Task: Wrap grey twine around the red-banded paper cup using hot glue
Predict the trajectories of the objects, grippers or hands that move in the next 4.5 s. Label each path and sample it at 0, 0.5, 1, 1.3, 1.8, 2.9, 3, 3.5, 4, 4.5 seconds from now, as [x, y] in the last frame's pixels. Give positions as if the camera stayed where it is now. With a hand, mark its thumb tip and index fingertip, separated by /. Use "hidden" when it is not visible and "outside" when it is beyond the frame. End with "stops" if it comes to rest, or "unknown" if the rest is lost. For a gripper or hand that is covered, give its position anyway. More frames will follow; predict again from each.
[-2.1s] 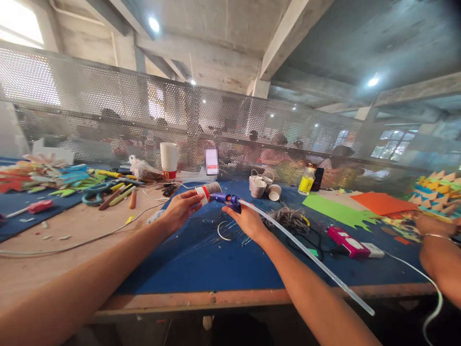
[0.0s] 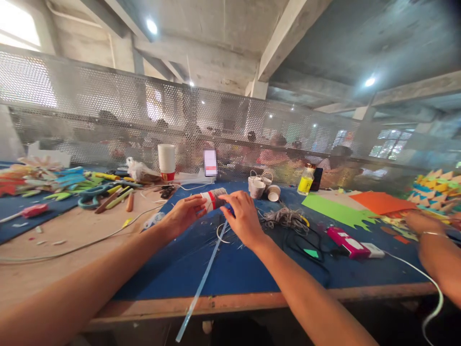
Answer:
red-banded paper cup wrapped in grey twine: [214, 199] [219, 208] [221, 211] [222, 212] [224, 214] [225, 218] stops
left hand: [207, 201]/[205, 197] [214, 208]/[215, 205] [216, 210]/[217, 208] [218, 212]/[220, 211] [219, 214]/[222, 212] [217, 218]/[222, 216] stops
right hand: [225, 208]/[221, 197] [221, 210]/[219, 209] [228, 205]/[223, 198] [227, 205]/[223, 204] [228, 202]/[228, 203] [229, 204]/[229, 206] stops

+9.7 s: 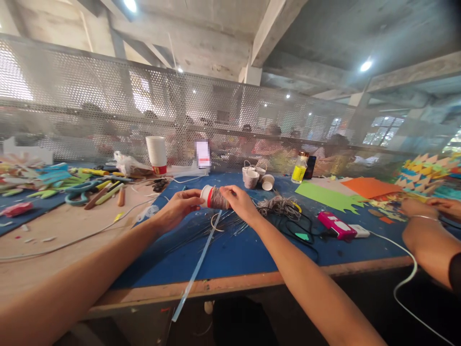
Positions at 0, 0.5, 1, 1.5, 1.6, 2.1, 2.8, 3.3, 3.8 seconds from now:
red-banded paper cup wrapped in grey twine: [215, 198] [212, 197] [210, 195] [205, 190] [205, 191] [198, 186] stops
blue hot glue gun with long glue stick: [227, 209] [227, 209] [227, 209] [229, 200] [229, 200] [235, 186] [225, 184] [218, 191] [219, 191]
left hand: [206, 201]/[208, 196] [206, 199]/[209, 200] [206, 196]/[208, 197] [200, 191]/[202, 192] [200, 191]/[201, 192] [196, 189]/[197, 186] [199, 192]/[201, 189] stops
right hand: [223, 187]/[222, 191] [219, 196]/[214, 188] [229, 194]/[221, 199] [239, 205]/[240, 198] [240, 205]/[239, 199] [239, 194]/[240, 184] [221, 191]/[220, 191] [214, 199]/[216, 198] [215, 199]/[216, 194]

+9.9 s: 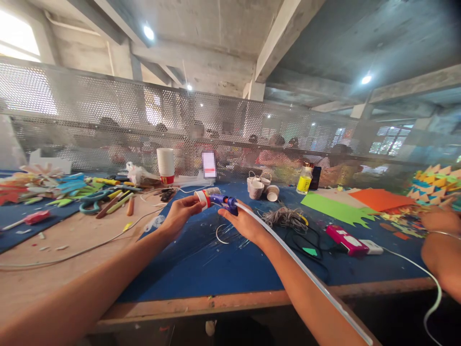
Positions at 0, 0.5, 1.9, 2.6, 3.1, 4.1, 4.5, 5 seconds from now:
red-banded paper cup wrapped in grey twine: [207, 197] [208, 197] [206, 196] [216, 206] [216, 207] [221, 219] stops
blue hot glue gun with long glue stick: [228, 203] [228, 202] [239, 209] hidden hidden [237, 209] stops
left hand: [207, 203]/[209, 200] [208, 204]/[210, 201] [202, 199]/[203, 197] [211, 208]/[214, 205] [211, 208]/[214, 207] [218, 218]/[221, 216] stops
right hand: [221, 211]/[225, 207] [222, 210]/[225, 206] [243, 217]/[247, 210] [216, 217]/[214, 215] [221, 218]/[211, 216] [223, 208]/[223, 208] [224, 207]/[224, 207] [226, 205]/[226, 207]

